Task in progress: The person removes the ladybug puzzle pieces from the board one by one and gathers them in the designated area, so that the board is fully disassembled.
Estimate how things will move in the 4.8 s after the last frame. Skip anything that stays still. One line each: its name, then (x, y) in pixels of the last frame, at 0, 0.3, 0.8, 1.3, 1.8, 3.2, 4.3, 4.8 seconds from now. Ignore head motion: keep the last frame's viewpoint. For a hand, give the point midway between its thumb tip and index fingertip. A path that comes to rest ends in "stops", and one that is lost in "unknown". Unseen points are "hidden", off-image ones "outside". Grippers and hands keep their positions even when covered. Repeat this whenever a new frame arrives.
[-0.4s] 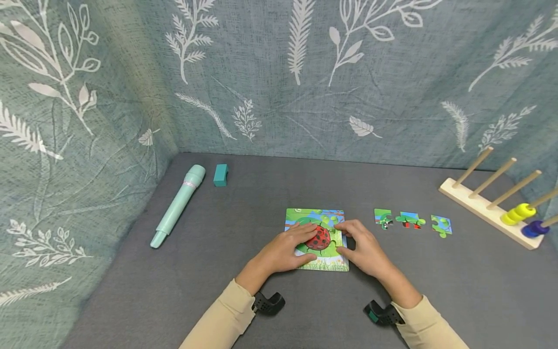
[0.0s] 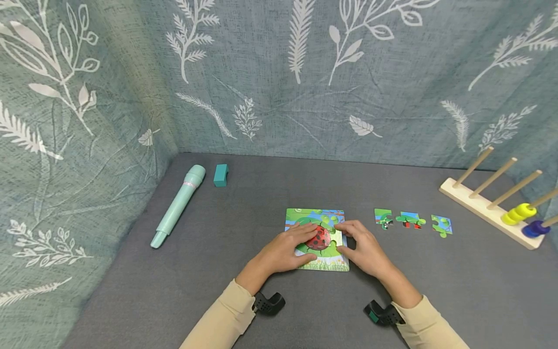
green and red puzzle piece with ladybug rear: (334, 238) (333, 236) (333, 234) (344, 229) (364, 232) (437, 241) (443, 253) (443, 253)
right hand: (323, 235) (323, 234) (323, 231) (335, 227) (355, 230) (426, 238) (432, 248) (431, 250)

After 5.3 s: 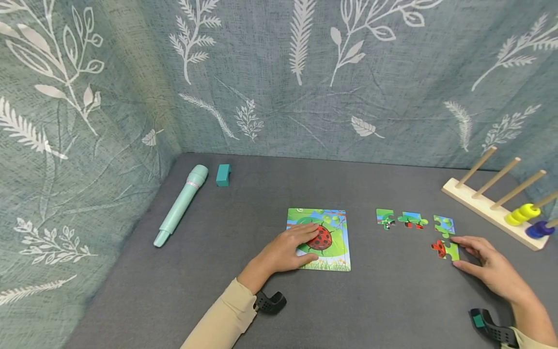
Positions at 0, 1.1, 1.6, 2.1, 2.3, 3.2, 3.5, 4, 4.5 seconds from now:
right hand: (434, 246) (431, 237) (397, 232) (351, 228) (341, 228) (308, 231) (308, 232) (308, 236) (308, 238)

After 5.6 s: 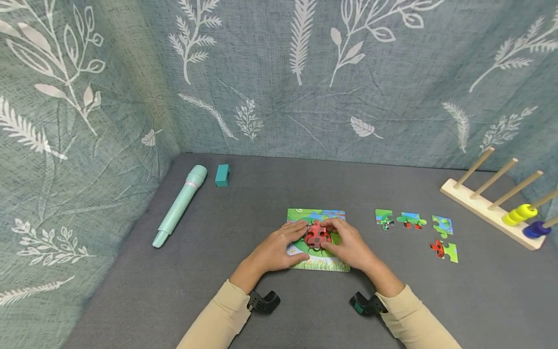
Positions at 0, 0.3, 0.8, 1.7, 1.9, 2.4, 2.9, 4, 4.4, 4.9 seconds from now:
red puzzle piece with black spots: (317, 235) (318, 233) (326, 229) (366, 232) (376, 233) (400, 236) (414, 242) (418, 245) stops
right hand: (308, 232) (309, 231) (317, 227) (355, 230) (366, 232) (388, 235) (402, 238) (405, 242) unknown

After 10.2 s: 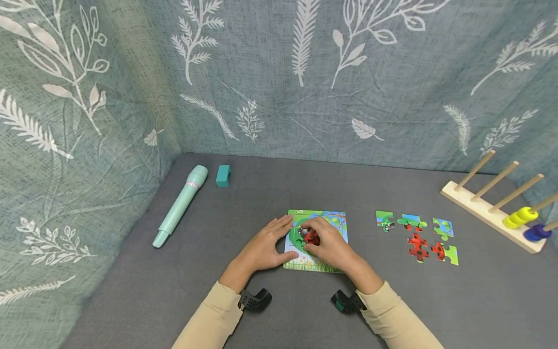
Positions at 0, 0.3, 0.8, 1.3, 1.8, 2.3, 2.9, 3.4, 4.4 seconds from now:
green puzzle piece with ladybug head: (298, 238) (299, 237) (302, 235) (318, 231) (344, 233) (372, 236) (391, 240) stops
right hand: (290, 234) (291, 234) (293, 232) (309, 230) (333, 233) (360, 235) (378, 239) (378, 242) (371, 239)

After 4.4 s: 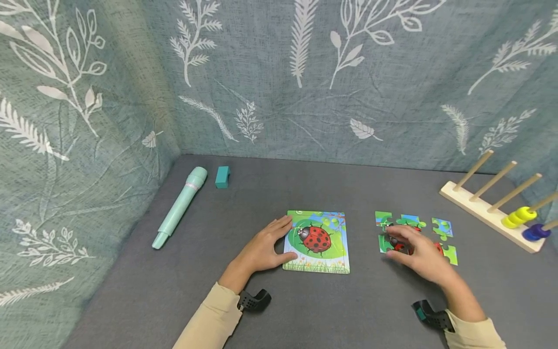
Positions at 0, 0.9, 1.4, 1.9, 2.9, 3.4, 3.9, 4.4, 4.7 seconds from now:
left hand: (283, 237) (313, 260) stops
right hand: (370, 239) (328, 252) stops

